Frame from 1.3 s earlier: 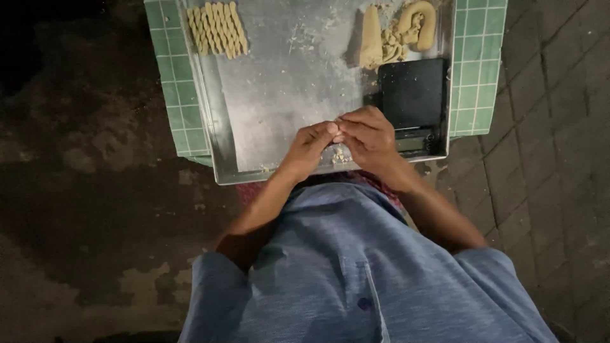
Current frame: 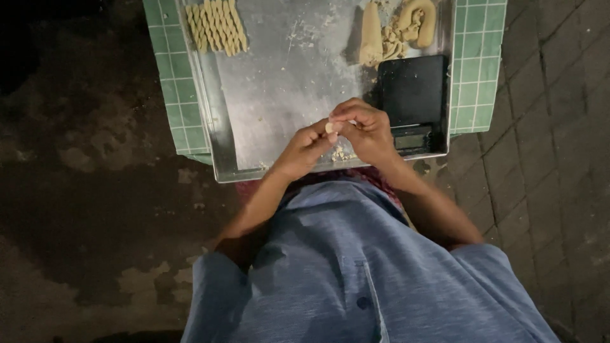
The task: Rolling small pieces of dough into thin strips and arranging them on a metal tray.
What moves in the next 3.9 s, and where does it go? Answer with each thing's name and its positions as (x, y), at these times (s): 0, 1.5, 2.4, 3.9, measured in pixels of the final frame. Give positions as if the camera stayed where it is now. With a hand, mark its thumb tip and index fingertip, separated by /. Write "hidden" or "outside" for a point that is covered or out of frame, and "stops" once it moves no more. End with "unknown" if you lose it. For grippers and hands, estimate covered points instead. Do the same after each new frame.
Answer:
left hand: (336, 136)/(344, 137) (329, 127)/(342, 143) (332, 131)/(343, 146) (334, 124)/(342, 135)

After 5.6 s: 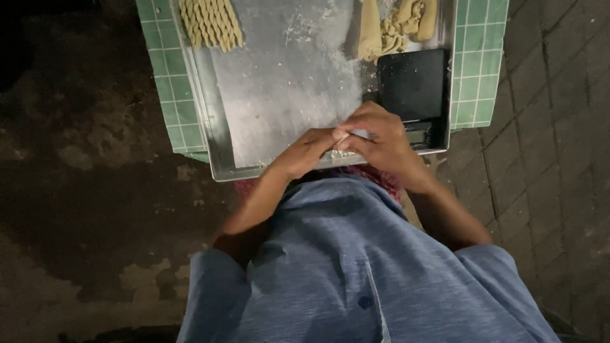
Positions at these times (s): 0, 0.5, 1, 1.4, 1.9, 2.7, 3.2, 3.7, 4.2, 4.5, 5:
small piece of pale yellow dough: (342, 138) (336, 123) (340, 135) (342, 130) (329, 127) hidden hidden hidden hidden (433, 95) (374, 95)
left hand: (332, 131)/(340, 155) (329, 115)/(335, 136) (326, 127)/(344, 142) (334, 124)/(341, 134) (341, 129)/(336, 132) (331, 144)/(330, 114) (341, 155)/(340, 128) (361, 150)/(357, 121) (371, 145)/(358, 121) (359, 131)/(346, 117) (356, 110)/(359, 103)
right hand: (337, 145)/(340, 126) (327, 133)/(332, 107) (337, 139)/(328, 123) (338, 135)/(334, 119) (331, 133)/(330, 120) (327, 145)/(325, 135) (336, 156)/(338, 149) (356, 150)/(358, 142) (367, 145)/(366, 137) (422, 103)/(438, 80) (372, 102)/(378, 92)

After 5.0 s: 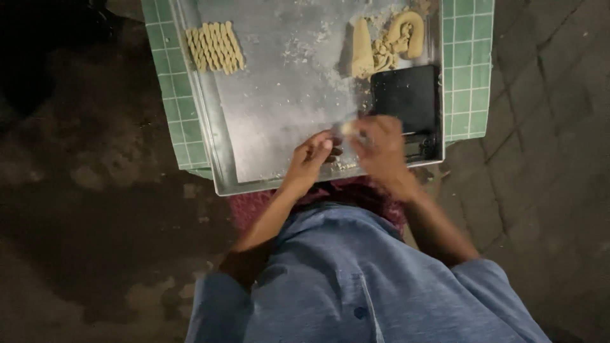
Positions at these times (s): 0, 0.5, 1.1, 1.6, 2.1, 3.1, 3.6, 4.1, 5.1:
left hand: (332, 141)/(336, 133) (316, 135)/(324, 125) (302, 165)/(303, 98) (291, 143)/(282, 82) (315, 188)/(306, 100) (313, 157)/(305, 91) (323, 176)/(303, 101) (320, 154)/(303, 82) (328, 178)/(315, 89)
right hand: (347, 134)/(352, 126) (310, 144)/(314, 128) (328, 134)/(327, 63) (307, 159)/(303, 106) (309, 153)/(322, 93) (361, 140)/(339, 94) (329, 153)/(338, 94) (322, 139)/(332, 106) (353, 124)/(339, 92)

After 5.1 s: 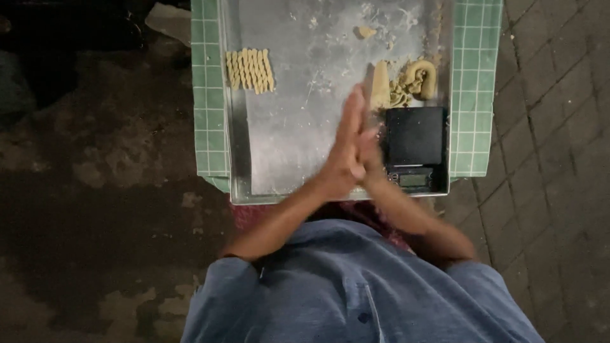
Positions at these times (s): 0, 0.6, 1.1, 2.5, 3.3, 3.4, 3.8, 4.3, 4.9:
left hand: (361, 173)/(352, 96) (368, 169)/(360, 99) (364, 176)/(363, 99) (374, 182)/(363, 99) (357, 146)/(341, 86) (365, 175)/(359, 100) (373, 180)/(367, 108) (352, 146)/(341, 87) (367, 173)/(363, 103)
right hand: (375, 137)/(361, 111) (384, 144)/(370, 110) (362, 137)/(365, 110) (396, 131)/(384, 109) (370, 157)/(361, 124) (380, 137)/(378, 106) (367, 124)/(373, 83) (370, 152)/(358, 117) (362, 194)/(378, 123)

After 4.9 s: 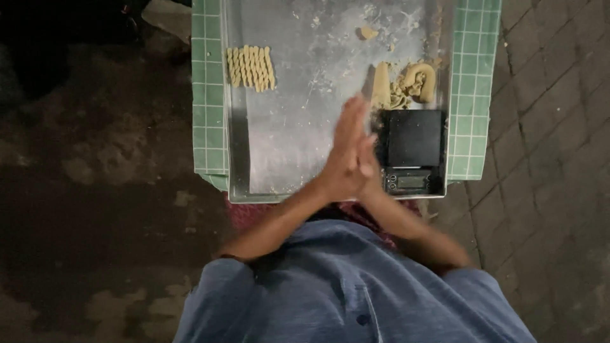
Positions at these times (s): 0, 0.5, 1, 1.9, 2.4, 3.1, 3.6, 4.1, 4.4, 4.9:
left hand: (367, 177)/(364, 106) (362, 169)/(358, 105) (358, 159)/(350, 103) (312, 131)/(305, 112) (289, 134)/(302, 128) (291, 139)/(304, 136) (285, 141)/(300, 140) (328, 145)/(334, 134) (333, 143)/(328, 113) (332, 146)/(324, 100)
right hand: (360, 198)/(375, 127) (356, 164)/(358, 130) (363, 153)/(363, 125) (346, 141)/(341, 121) (341, 225)/(334, 222) (339, 223)/(336, 219) (331, 213)/(326, 212) (331, 164)/(331, 149) (340, 144)/(329, 130) (355, 154)/(344, 112)

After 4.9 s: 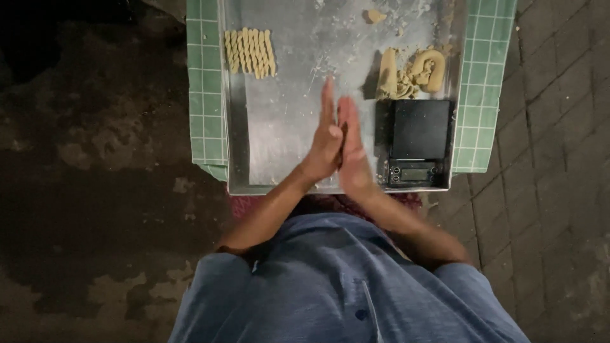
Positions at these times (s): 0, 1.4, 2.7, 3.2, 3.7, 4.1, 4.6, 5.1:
small piece of pale yellow dough: hidden hidden hidden hidden hidden hidden (347, 130) (326, 106)
left hand: (339, 137)/(332, 84) (352, 132)/(346, 81) (336, 137)/(345, 73) (336, 134)/(344, 76) (339, 152)/(347, 94) (339, 141)/(342, 84) (333, 106)/(355, 113) (312, 112)/(308, 92)
right hand: (364, 146)/(353, 97) (362, 133)/(374, 70) (334, 130)/(363, 78) (363, 128)/(365, 73) (357, 121)/(370, 72) (339, 136)/(368, 67) (400, 84)/(391, 51) (366, 117)/(366, 104)

